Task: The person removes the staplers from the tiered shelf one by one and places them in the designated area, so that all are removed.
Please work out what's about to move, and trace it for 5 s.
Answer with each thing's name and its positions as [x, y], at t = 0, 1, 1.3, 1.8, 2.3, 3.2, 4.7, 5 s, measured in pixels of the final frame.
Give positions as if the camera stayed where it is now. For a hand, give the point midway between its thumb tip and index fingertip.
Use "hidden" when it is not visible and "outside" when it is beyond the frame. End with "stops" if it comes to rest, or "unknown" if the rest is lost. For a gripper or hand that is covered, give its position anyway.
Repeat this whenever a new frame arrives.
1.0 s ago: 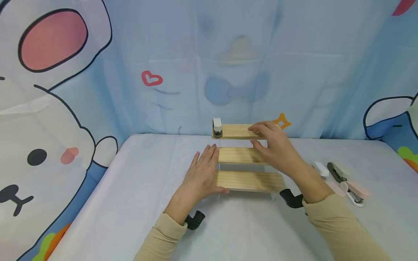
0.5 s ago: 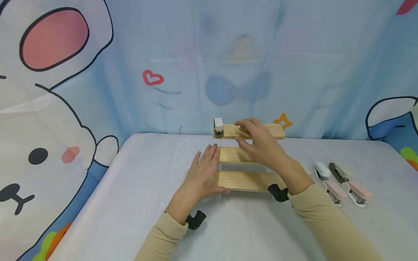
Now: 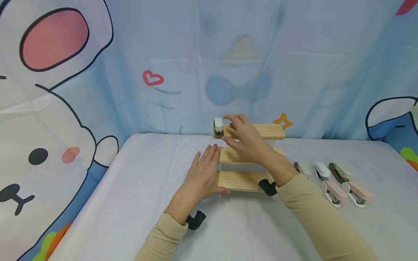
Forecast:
white and dark gray mini stapler: [219, 128] [223, 129] [225, 129] [232, 131] [243, 134] [264, 147] [291, 171] [298, 175]
right hand: [235, 127] [227, 130] [231, 130] [235, 131] [245, 133] [265, 145] [289, 167] [296, 171]

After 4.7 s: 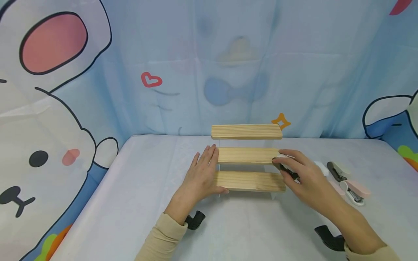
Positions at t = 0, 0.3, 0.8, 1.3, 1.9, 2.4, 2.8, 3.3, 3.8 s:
white and dark gray mini stapler: [289, 170] [295, 174] [308, 181] [318, 186] [326, 199] [327, 210] [322, 215] [322, 219] [321, 219]
right hand: [286, 166] [293, 170] [304, 175] [312, 180] [324, 193] [324, 206] [321, 212] [321, 220] [323, 219]

